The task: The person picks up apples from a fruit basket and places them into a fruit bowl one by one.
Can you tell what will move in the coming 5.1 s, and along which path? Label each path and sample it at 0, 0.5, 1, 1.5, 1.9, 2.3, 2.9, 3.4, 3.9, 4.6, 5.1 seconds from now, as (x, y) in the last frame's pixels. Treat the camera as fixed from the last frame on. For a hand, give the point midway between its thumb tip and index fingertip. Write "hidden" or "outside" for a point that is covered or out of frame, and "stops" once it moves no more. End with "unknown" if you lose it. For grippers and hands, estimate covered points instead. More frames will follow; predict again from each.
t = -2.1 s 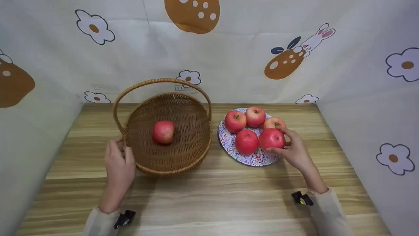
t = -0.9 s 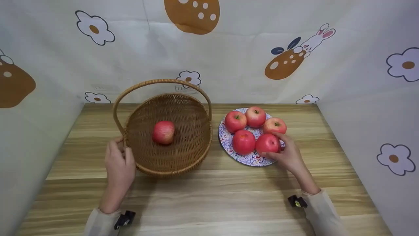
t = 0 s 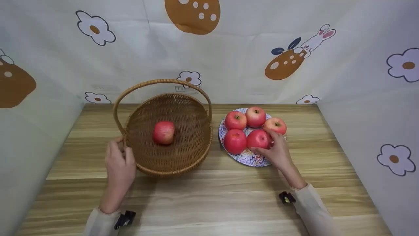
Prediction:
right hand: (255, 140) (254, 137) (257, 133) (245, 132) (230, 133) (217, 134) (192, 134) (180, 132) (171, 130) (165, 130) (161, 128)

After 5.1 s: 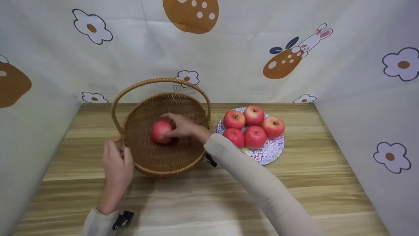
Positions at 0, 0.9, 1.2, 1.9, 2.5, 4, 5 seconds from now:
red apple: (162, 132) (163, 132) (164, 134) (166, 133) (167, 131) (178, 135) (200, 137)
right hand: (159, 127) (160, 130) (161, 131) (163, 131) (164, 131) (178, 134) (202, 138)

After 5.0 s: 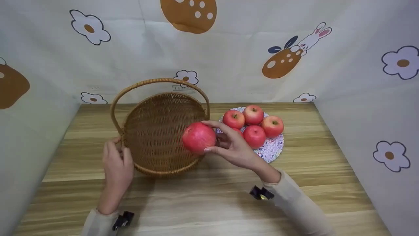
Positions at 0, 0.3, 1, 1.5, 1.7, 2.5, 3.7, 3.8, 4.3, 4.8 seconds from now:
red apple: (199, 138) (208, 138) (227, 138) (238, 140) (244, 142) (256, 148) (275, 149) stops
right hand: (201, 138) (211, 139) (229, 141) (242, 142) (247, 143) (260, 149) (277, 150) stops

